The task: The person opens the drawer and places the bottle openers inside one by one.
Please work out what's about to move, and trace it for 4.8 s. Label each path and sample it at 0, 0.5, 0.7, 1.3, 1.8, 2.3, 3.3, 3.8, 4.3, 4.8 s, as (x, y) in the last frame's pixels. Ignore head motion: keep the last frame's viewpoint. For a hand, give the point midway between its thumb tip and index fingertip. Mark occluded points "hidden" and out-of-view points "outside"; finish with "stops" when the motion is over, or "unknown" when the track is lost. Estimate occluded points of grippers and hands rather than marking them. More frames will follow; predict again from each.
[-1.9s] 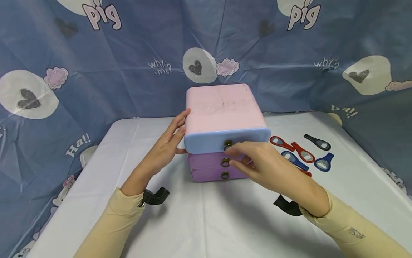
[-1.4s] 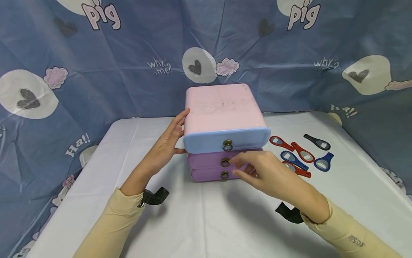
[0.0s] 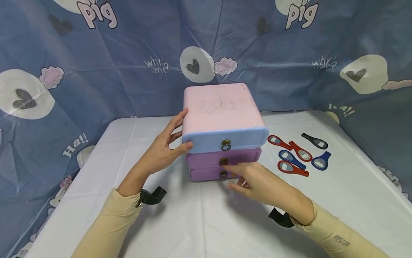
purple plastic drawer: (220, 158) (220, 158) (220, 158) (221, 159) (221, 159) (224, 164) (226, 176) (227, 180) stops
right hand: (220, 177) (218, 178) (219, 179) (219, 178) (221, 178) (222, 188) (225, 211) (232, 225) (232, 226) (229, 232)

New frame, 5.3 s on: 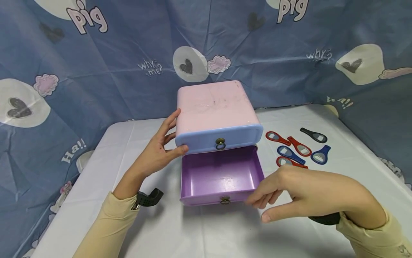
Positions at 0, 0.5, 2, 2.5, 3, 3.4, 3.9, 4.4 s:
right hand: (251, 213) (279, 159) (285, 153) (284, 156) (282, 161) stops

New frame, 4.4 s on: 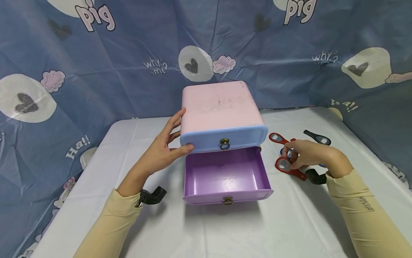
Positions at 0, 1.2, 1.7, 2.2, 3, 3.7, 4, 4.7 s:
red bottle opener: (289, 168) (295, 135) (284, 133) (284, 134) (244, 156) (219, 177) (217, 181) (217, 185)
right hand: (283, 164) (292, 129) (283, 126) (281, 128) (241, 152) (210, 170) (205, 175) (204, 181)

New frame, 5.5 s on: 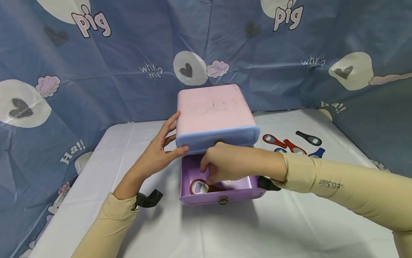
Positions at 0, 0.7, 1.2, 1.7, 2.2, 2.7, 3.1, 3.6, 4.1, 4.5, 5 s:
blue bottle opener: (281, 150) (281, 150) (281, 150) (281, 150) (281, 150) (281, 150) (281, 150) (288, 155) (285, 155) (285, 158) (288, 148)
right hand: (202, 180) (221, 160) (251, 137) (274, 128) (280, 134) (279, 144) (279, 147) (278, 153) (277, 156) (280, 156) (283, 147)

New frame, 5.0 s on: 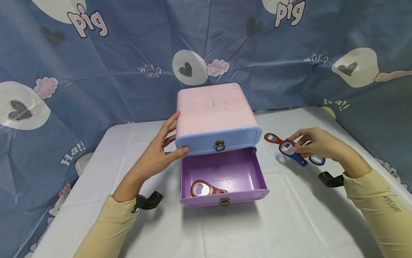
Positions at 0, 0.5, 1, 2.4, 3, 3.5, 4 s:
blue bottle opener: (292, 152) (290, 143) (284, 142) (261, 160) (239, 173) (229, 182) (226, 185)
right hand: (285, 147) (284, 137) (279, 135) (253, 152) (225, 165) (217, 175) (214, 178)

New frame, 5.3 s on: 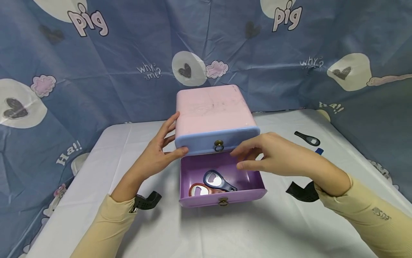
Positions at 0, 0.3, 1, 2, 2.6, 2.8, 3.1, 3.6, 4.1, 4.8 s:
right hand: (231, 163) (251, 154) (286, 130) (293, 128) (296, 136) (297, 139) (295, 141) (295, 145) (293, 148) (293, 151)

